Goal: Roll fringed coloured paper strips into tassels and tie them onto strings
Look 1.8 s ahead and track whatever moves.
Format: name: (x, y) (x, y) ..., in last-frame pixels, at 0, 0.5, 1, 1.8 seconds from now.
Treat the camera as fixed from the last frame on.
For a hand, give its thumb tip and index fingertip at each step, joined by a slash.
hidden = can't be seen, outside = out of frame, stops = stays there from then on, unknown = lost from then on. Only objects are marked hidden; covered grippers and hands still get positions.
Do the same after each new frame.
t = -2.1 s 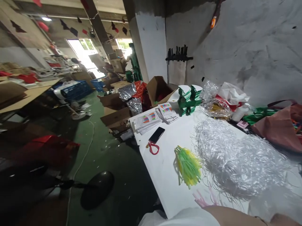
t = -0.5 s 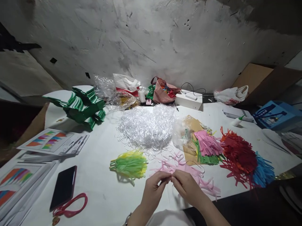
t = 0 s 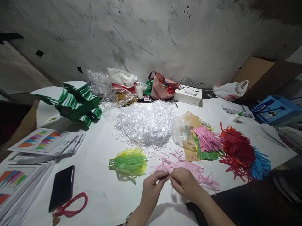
pink fringed paper tassel: (169, 178) (165, 180) (143, 196) outside
left hand: (167, 178)/(169, 175) (165, 178)/(165, 181) (141, 193)/(143, 197) outside
right hand: (171, 178)/(174, 185) (166, 178)/(167, 184) (144, 193)/(144, 199) outside

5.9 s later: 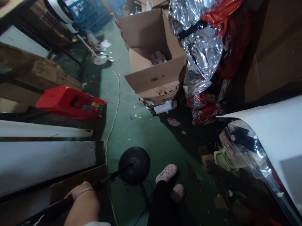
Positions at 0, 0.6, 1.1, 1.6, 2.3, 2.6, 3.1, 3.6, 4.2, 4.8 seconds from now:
black pedestal fan: (106, 180) (145, 163) hidden hidden hidden hidden hidden hidden hidden hidden

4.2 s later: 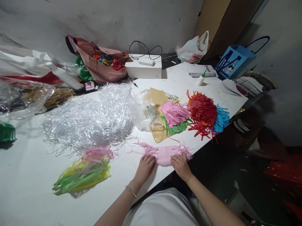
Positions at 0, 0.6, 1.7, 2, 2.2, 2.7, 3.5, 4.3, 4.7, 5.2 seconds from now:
left hand: (155, 163)/(157, 162) (155, 147)/(153, 154) (159, 157)/(161, 156) (157, 152)/(157, 154) (157, 150)/(156, 153) (157, 151)/(157, 150) (155, 152)/(155, 153) (159, 153)/(160, 155) (156, 152)/(158, 153) (158, 152)/(161, 153)
right hand: (172, 161)/(170, 162) (171, 146)/(172, 151) (169, 158)/(167, 156) (172, 151)/(172, 154) (172, 148)/(172, 150) (165, 152)/(164, 155) (172, 151)/(171, 153) (162, 153)/(162, 155) (167, 152)/(166, 153) (169, 149)/(168, 150)

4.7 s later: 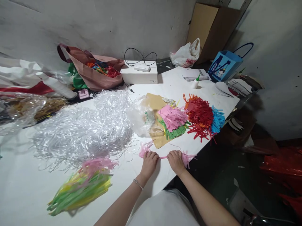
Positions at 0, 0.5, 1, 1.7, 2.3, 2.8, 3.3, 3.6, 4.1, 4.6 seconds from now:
pink fringed paper strip: (163, 158) (167, 157) (163, 159) (136, 183) (156, 143) (163, 134) (165, 128) (154, 120) (156, 128) (165, 133)
left hand: (158, 158)/(159, 158) (160, 158)/(163, 159) (162, 159)/(163, 163) (137, 175)/(140, 177) (153, 138)/(153, 143) (142, 119)/(145, 120) (143, 117)/(143, 118) (151, 119)/(149, 121) (154, 126)/(154, 128) (161, 131)/(162, 132)
right hand: (168, 156)/(168, 158) (170, 153)/(169, 155) (166, 158)/(164, 160) (139, 175)/(135, 176) (155, 138)/(153, 140) (161, 129)/(161, 135) (160, 122)/(159, 128) (157, 119)/(155, 123) (158, 127)/(159, 133) (163, 131)/(166, 136)

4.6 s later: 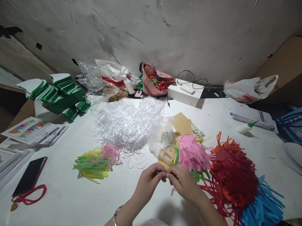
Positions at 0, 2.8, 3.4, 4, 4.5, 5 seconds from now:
red fringed paper strip: hidden hidden (236, 167) (225, 162) stops
left hand: (166, 173)/(166, 174) (181, 188)/(178, 177) (204, 186)/(199, 184) (228, 165)/(223, 159) (226, 163)/(224, 161) (225, 164)/(224, 161)
right hand: (168, 174)/(168, 182) (204, 223)/(201, 209) (219, 160)/(219, 155) (231, 170)/(227, 163) (230, 166)/(225, 165) (229, 165)/(229, 167)

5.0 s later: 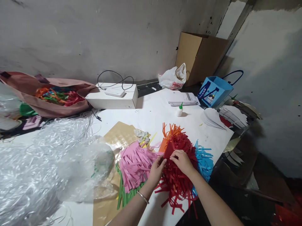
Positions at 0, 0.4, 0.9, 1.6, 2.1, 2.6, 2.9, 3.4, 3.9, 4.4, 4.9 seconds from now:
red fringed paper strip: (174, 153) (173, 151) (176, 158) (180, 154) (182, 151) (228, 149) (208, 177) outside outside outside outside
left hand: (167, 159)/(168, 155) (166, 161)/(168, 155) (166, 161)/(167, 151) (169, 165)/(170, 164) (160, 163)/(159, 163) unknown
right hand: (171, 157)/(171, 160) (172, 154)/(171, 157) (172, 149)/(169, 152) (188, 136)/(186, 137) (205, 133)/(203, 134) (247, 145)/(244, 144) (212, 191)/(203, 184) outside outside outside outside

